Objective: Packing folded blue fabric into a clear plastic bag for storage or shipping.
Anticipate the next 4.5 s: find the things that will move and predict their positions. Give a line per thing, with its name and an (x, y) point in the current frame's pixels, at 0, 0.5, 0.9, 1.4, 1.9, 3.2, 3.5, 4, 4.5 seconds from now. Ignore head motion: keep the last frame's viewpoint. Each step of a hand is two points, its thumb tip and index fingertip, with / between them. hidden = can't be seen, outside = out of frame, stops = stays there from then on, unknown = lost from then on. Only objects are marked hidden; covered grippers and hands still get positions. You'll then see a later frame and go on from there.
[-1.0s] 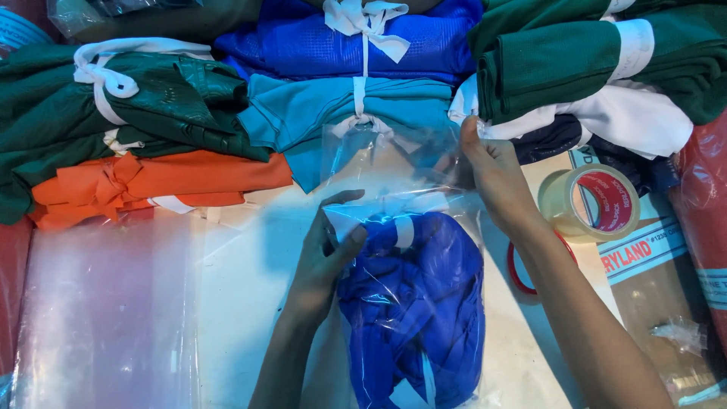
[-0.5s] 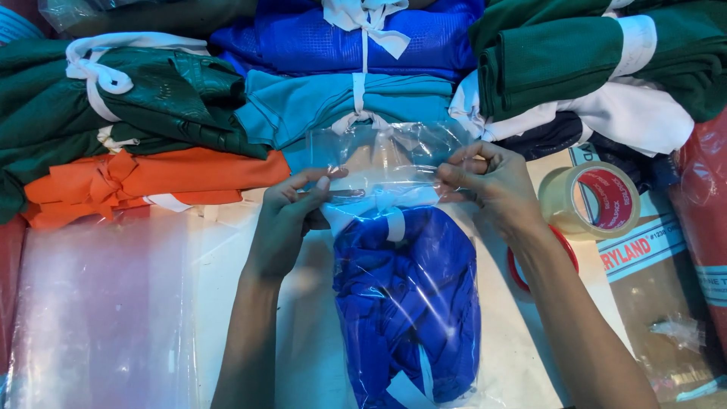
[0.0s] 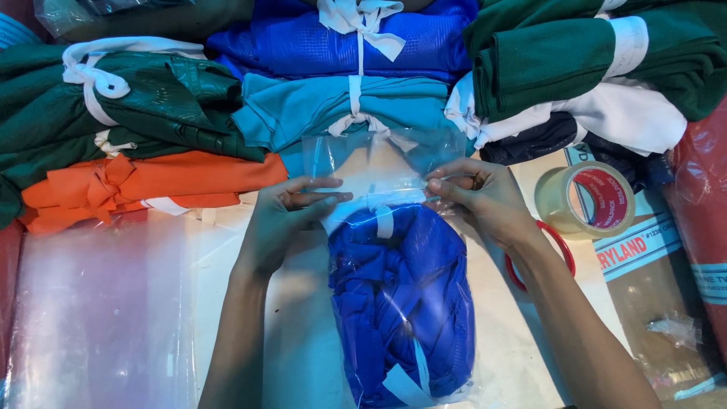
clear plastic bag with blue fabric: (401, 289) (403, 291) (400, 299) (402, 301) (405, 305) (399, 264) (402, 266) (398, 270) (400, 274)
left hand: (337, 202)/(341, 180) (330, 201)/(338, 182) (311, 214)/(327, 222) (343, 229)/(324, 209) (343, 247)/(347, 227) (367, 207)/(360, 186) (366, 209)/(352, 187) (369, 223)/(354, 196) (365, 227)/(351, 196)
right hand: (426, 186)/(423, 173) (446, 190)/(439, 173) (457, 204)/(454, 201) (447, 225)/(447, 189) (463, 244)/(449, 179) (424, 203)/(421, 183) (424, 219)/(424, 187) (458, 161)/(446, 173) (481, 189)/(463, 150)

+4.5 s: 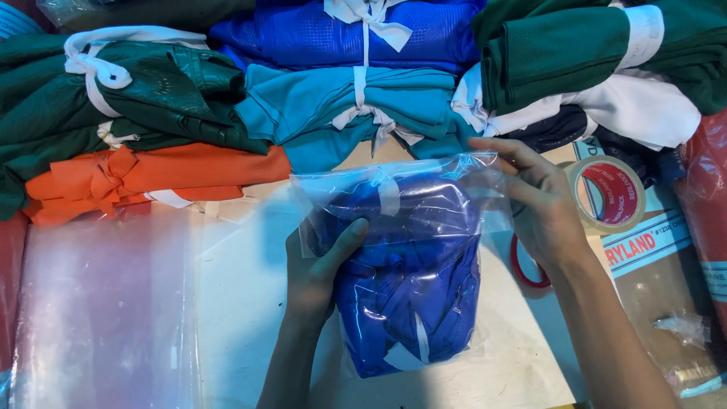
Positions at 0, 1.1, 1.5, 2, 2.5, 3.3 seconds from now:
left hand: (369, 221)/(355, 189) (362, 227)/(351, 200) (365, 232)/(356, 203) (366, 234)/(344, 199) (356, 228)/(347, 194) (341, 225)/(280, 198)
right hand: (488, 182)/(471, 143) (456, 172)/(447, 162) (458, 172)/(449, 180) (475, 170)/(463, 177) (464, 196)/(462, 170) (423, 229)/(468, 155)

